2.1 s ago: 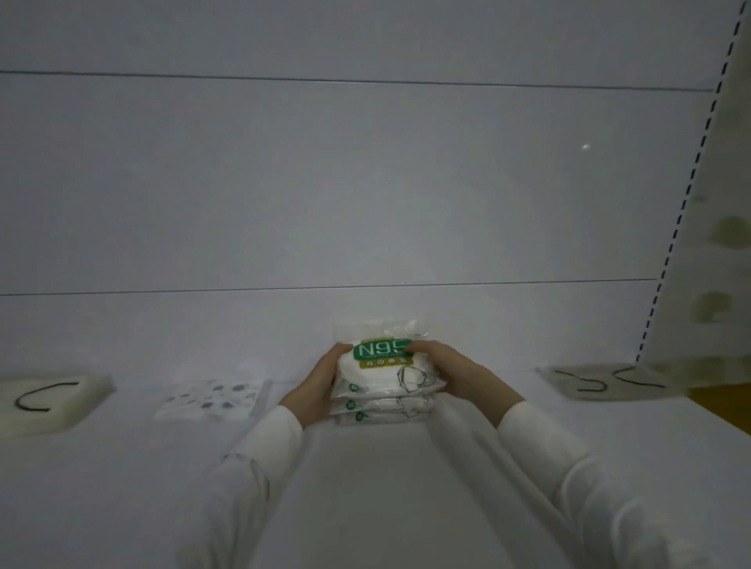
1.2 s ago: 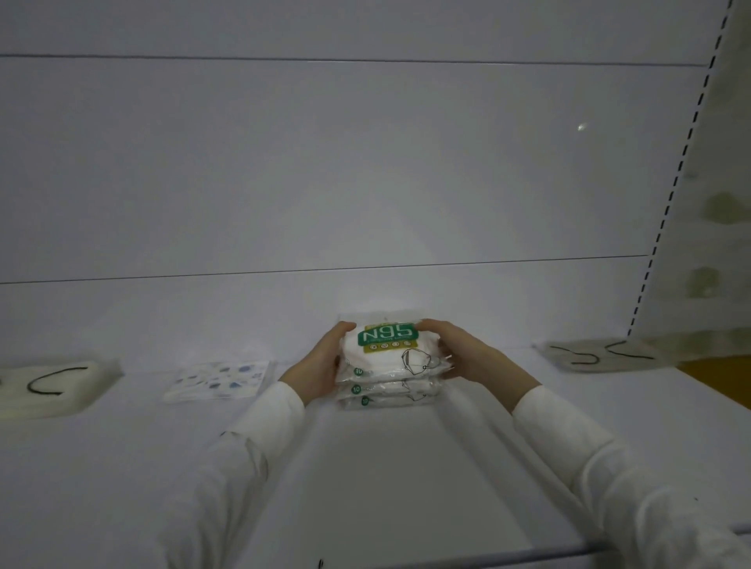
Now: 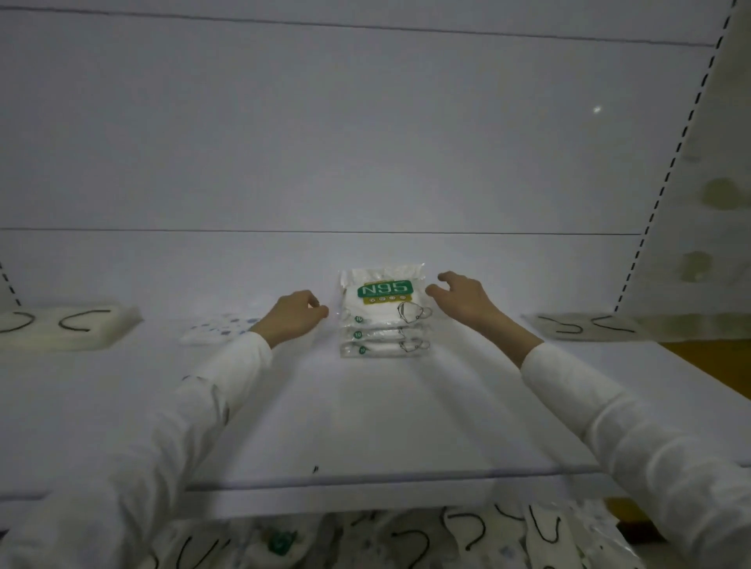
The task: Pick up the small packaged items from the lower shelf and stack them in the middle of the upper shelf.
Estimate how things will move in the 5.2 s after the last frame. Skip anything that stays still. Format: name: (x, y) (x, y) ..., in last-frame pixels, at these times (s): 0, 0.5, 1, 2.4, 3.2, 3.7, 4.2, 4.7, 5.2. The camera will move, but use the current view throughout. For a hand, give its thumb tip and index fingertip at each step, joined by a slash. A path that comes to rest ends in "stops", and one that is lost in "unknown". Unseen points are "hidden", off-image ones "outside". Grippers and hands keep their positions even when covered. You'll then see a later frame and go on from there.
blue-patterned mask packet: hidden hidden hidden hidden (298, 521) (308, 517) (305, 516) (275, 557) hidden
left hand: (326, 306)/(318, 305) (317, 358)/(311, 341) outside outside outside outside outside outside outside
right hand: (429, 284)/(441, 273) (403, 345)/(400, 304) outside/(231, 565) (363, 565)/outside (308, 517)/(315, 528) (320, 516)/(327, 519) (318, 517)/(328, 516) outside (299, 522)/(311, 524)

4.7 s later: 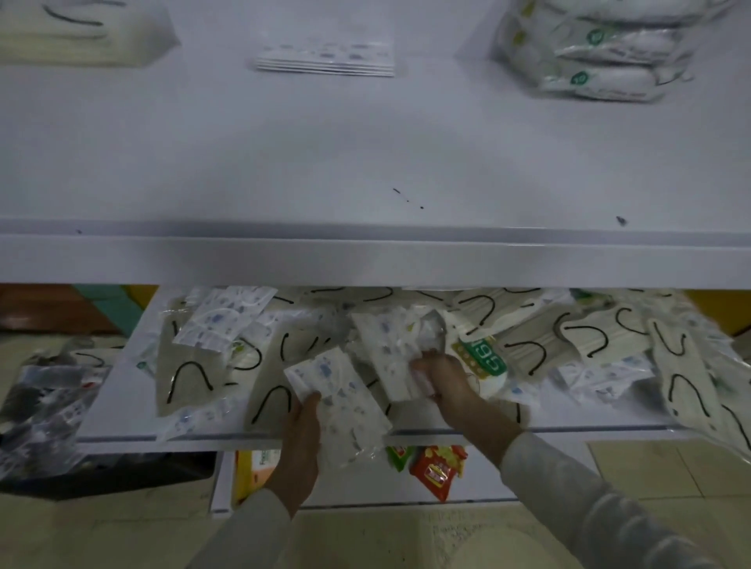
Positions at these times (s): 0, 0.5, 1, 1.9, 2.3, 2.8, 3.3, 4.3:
blue-patterned mask packets: (338, 406) (341, 396) (326, 400) (390, 409) outside (457, 94) (433, 60) (326, 38)
left hand: (322, 389)/(324, 384) (339, 402)/(329, 381) (314, 392)/(312, 377) (379, 446)/(361, 370) (300, 86)/outside (341, 118)/(363, 68) (304, 67)/(302, 42) (244, 33)/(254, 44)
right hand: (410, 365)/(408, 361) (410, 321)/(417, 324) (426, 329)/(423, 327) (444, 429)/(434, 399) (634, 25)/outside (540, 126)/(545, 50) (546, 73)/(560, 47) (398, 39)/(391, 41)

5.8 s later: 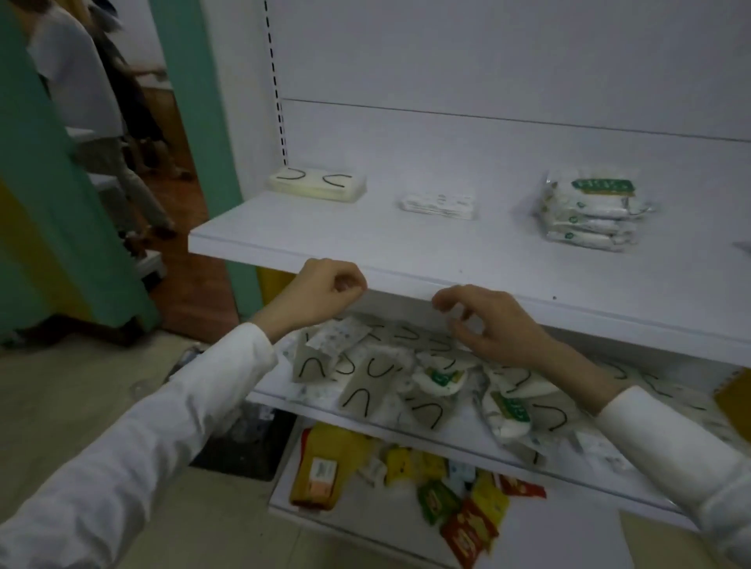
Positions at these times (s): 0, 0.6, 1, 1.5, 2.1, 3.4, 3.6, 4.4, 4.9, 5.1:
blue-patterned mask packets: (338, 337) (338, 337) (328, 340) (327, 339) (285, 357) (269, 372) (264, 378) (298, 395) (346, 355) (350, 350)
blue-patterned mask packet: hidden hidden hidden (355, 334) (355, 334) (355, 334) (355, 334) (356, 361) hidden hidden
left hand: (359, 289)/(366, 292) (256, 375)/(262, 378) (263, 372)/(268, 369) (266, 378)/(268, 375) (288, 358)/(288, 359) (270, 370)/(270, 369) (266, 373)/(266, 372) (300, 392)/(298, 391) (345, 341)/(346, 346) (355, 359)/(353, 340)
right hand: (447, 316)/(435, 302) (356, 368)/(351, 370) (336, 341)/(342, 352) (337, 346)/(338, 350) (296, 377)/(294, 369) (314, 384)/(336, 374) (333, 371)/(347, 361) (380, 354)/(385, 355) (375, 360)/(380, 355) (365, 351)/(386, 336)

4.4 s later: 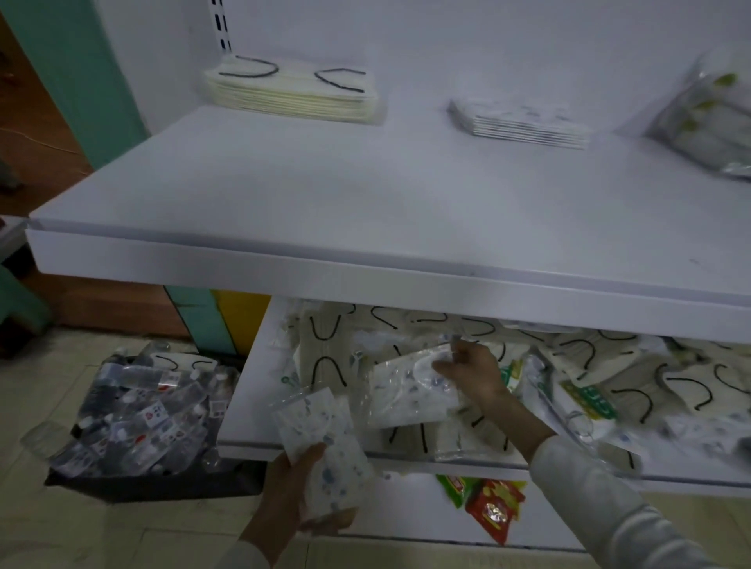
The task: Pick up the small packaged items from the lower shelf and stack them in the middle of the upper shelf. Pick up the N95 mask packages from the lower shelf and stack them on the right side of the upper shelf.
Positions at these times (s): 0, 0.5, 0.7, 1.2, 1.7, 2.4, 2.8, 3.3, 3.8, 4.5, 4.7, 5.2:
blue-patterned mask packets: (324, 452) (411, 396) (430, 395) (535, 432) (602, 149) (601, 126) (548, 86) (530, 106) stops
left hand: (326, 446)/(321, 443) (409, 376)/(395, 371) (435, 405)/(421, 371) (518, 429)/(514, 390) (533, 158)/(519, 131) (494, 124)/(504, 101) (478, 59)/(480, 67) (467, 88)/(470, 89) (470, 65)/(458, 61) (449, 424)/(486, 428) (341, 473)/(356, 473) (330, 460)/(346, 458)
right hand: (435, 366)/(443, 366) (454, 392)/(463, 385) (457, 396)/(481, 359) (572, 390)/(623, 407) (649, 184)/(659, 136) (682, 150)/(689, 129) (618, 94)/(618, 79) (598, 107)/(591, 103) (614, 81)/(617, 50) (586, 479)/(552, 465) (497, 441)/(483, 442) (435, 404)/(447, 398)

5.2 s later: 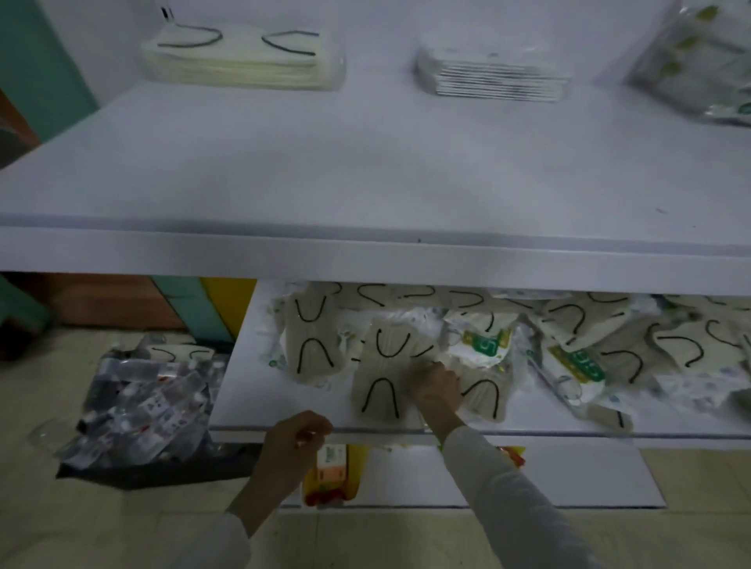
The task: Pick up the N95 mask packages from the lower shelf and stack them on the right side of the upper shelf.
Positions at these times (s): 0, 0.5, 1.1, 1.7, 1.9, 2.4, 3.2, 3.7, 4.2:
beige packaged masks with black loops: (386, 372) (393, 362) (375, 382) (272, 407) (241, 412) (246, 402) (312, 372) (404, 275) (422, 86)
beige packaged mask with black loops: (312, 336) (312, 336) (312, 336) (312, 336) (309, 332) (328, 330) hidden hidden hidden
left hand: (315, 437)/(330, 435) (317, 442)/(330, 441) (369, 378)/(366, 373) (267, 408)/(260, 389) (235, 414)/(231, 397) (241, 405)/(237, 390) (321, 385)/(312, 373) (346, 395)/(291, 217) (321, 107)/(277, 51)
right hand: (422, 377)/(435, 371) (416, 366)/(417, 365) (390, 388)/(388, 364) (341, 349)/(338, 349) (320, 339)/(343, 332) (341, 336)/(342, 332) (360, 393)/(397, 337) (599, 302)/(552, 245) (503, 117)/(513, 53)

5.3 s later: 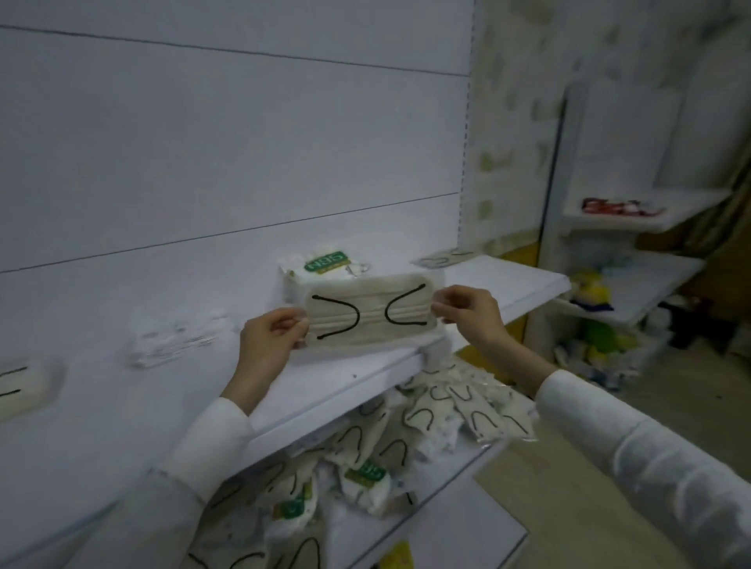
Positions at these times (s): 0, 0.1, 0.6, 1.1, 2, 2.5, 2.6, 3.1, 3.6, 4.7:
beige packaged masks with black loops: (370, 311) (415, 300) (504, 271) (475, 234) (455, 253) stops
cream packaged mask with black loops: (474, 411) (474, 411) (474, 411) (474, 411) (474, 411) (474, 411) (474, 411) (474, 411) (474, 411) (421, 465)
left hand: (306, 322)/(306, 311) (353, 308)/(352, 297) (456, 283)/(457, 277) (441, 240)/(435, 234) (429, 260)/(429, 259) (444, 257)/(434, 254) (451, 260)/(440, 257) (535, 307)/(532, 310) (489, 455)/(497, 444) (453, 461)/(437, 458)
right hand: (433, 307)/(432, 301) (475, 295)/(474, 290) (546, 268)/(546, 261) (506, 234)/(509, 227) (473, 244)/(470, 244) (478, 237)/(469, 230) (480, 241)/(470, 232) (552, 303)/(541, 308) (503, 406)/(507, 413) (449, 393)/(455, 390)

